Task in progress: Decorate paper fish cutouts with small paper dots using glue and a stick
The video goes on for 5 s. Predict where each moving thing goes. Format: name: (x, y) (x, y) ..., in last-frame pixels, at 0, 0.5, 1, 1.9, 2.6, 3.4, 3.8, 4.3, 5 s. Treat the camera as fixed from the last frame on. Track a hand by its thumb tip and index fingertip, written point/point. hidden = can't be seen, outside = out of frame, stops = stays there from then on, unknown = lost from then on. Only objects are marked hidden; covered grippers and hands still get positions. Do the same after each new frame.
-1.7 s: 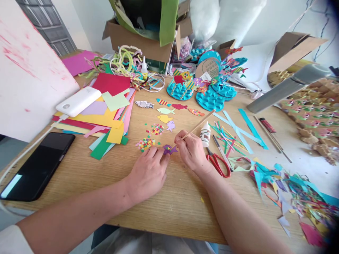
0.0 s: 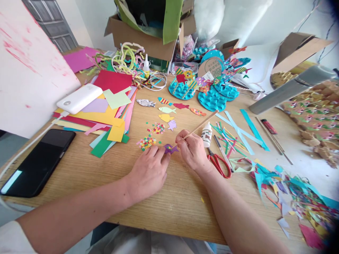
thin wooden stick: (193, 131) (193, 131) (193, 131) (200, 131) (203, 146) (195, 108) (177, 113) (180, 112) (215, 132)
right hand: (179, 138)/(179, 146) (179, 138)/(179, 146) (179, 138)/(178, 146) (182, 137)/(180, 145) (187, 131)/(181, 133) (168, 118)/(166, 126) (160, 121)/(160, 127) (163, 118)/(161, 125) (187, 132)/(182, 139)

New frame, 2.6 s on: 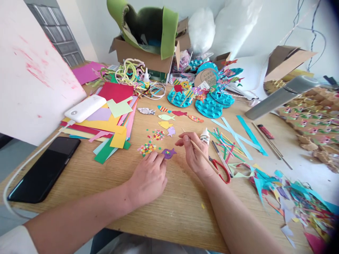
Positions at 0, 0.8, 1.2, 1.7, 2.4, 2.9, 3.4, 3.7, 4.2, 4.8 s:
thin wooden stick: (200, 151) (191, 116) (175, 120) (178, 119) (210, 138) (211, 138) (203, 141) (203, 140) (207, 140) (215, 142)
right hand: (185, 137)/(179, 139) (167, 125)/(165, 133) (159, 128)/(160, 134) (162, 125)/(161, 132) (185, 138)/(180, 144) (187, 142)/(183, 148) (184, 148)/(181, 152) (185, 148)/(181, 152) (186, 147)/(182, 152) (190, 145)/(185, 152)

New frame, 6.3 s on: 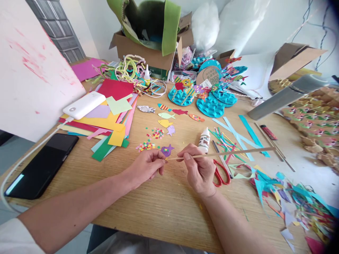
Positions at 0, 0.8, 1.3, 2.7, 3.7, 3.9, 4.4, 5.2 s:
thin wooden stick: (219, 154) (221, 158) (223, 157) (217, 159) (182, 121) (182, 123) (179, 123) (178, 124)
left hand: (168, 161)/(166, 163) (166, 160)/(166, 160) (162, 162)/(165, 161) (156, 145)/(157, 146) (146, 139)/(152, 135) (144, 141)/(153, 134) (145, 141)/(152, 135) (147, 143)/(153, 138)
right hand: (184, 154)/(178, 160) (184, 155)/(178, 160) (187, 154)/(181, 157) (186, 150)/(180, 151) (166, 125)/(163, 133) (164, 126)/(161, 135) stops

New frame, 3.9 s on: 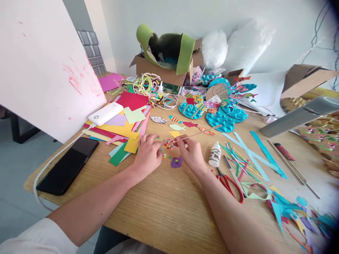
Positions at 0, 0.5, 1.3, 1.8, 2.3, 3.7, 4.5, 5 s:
thin wooden stick: (194, 135) (191, 135) (189, 136) (194, 135) (197, 135) (196, 131) (207, 133) (203, 134)
left hand: (157, 150)/(165, 144) (157, 150)/(163, 145) (159, 152)/(165, 147) (158, 152)/(164, 147) (162, 148)/(163, 143) (159, 146)/(164, 144) (166, 143)/(166, 149) (169, 146)/(164, 150)
right hand: (177, 138)/(173, 145) (175, 139)/(172, 146) (175, 138)/(172, 146) (179, 136)/(175, 142) (182, 135)/(177, 141) stops

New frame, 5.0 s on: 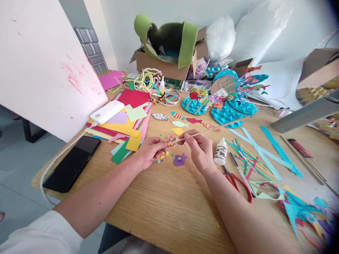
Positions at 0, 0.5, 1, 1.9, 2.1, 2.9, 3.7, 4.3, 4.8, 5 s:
thin wooden stick: (208, 131) (196, 129) (199, 129) (199, 132) (195, 133) (217, 146) (211, 146) stops
left hand: (171, 144)/(166, 148) (164, 146)/(166, 146) (164, 145)/(165, 147) (174, 164)/(176, 167) (174, 166)/(175, 169) (173, 166)/(177, 168) stops
right hand: (185, 134)/(181, 141) (182, 138)/(181, 146) (184, 137)/(182, 144) (183, 138)/(183, 146) (181, 139)/(181, 146) (195, 151)/(191, 159) (193, 152)/(190, 160) stops

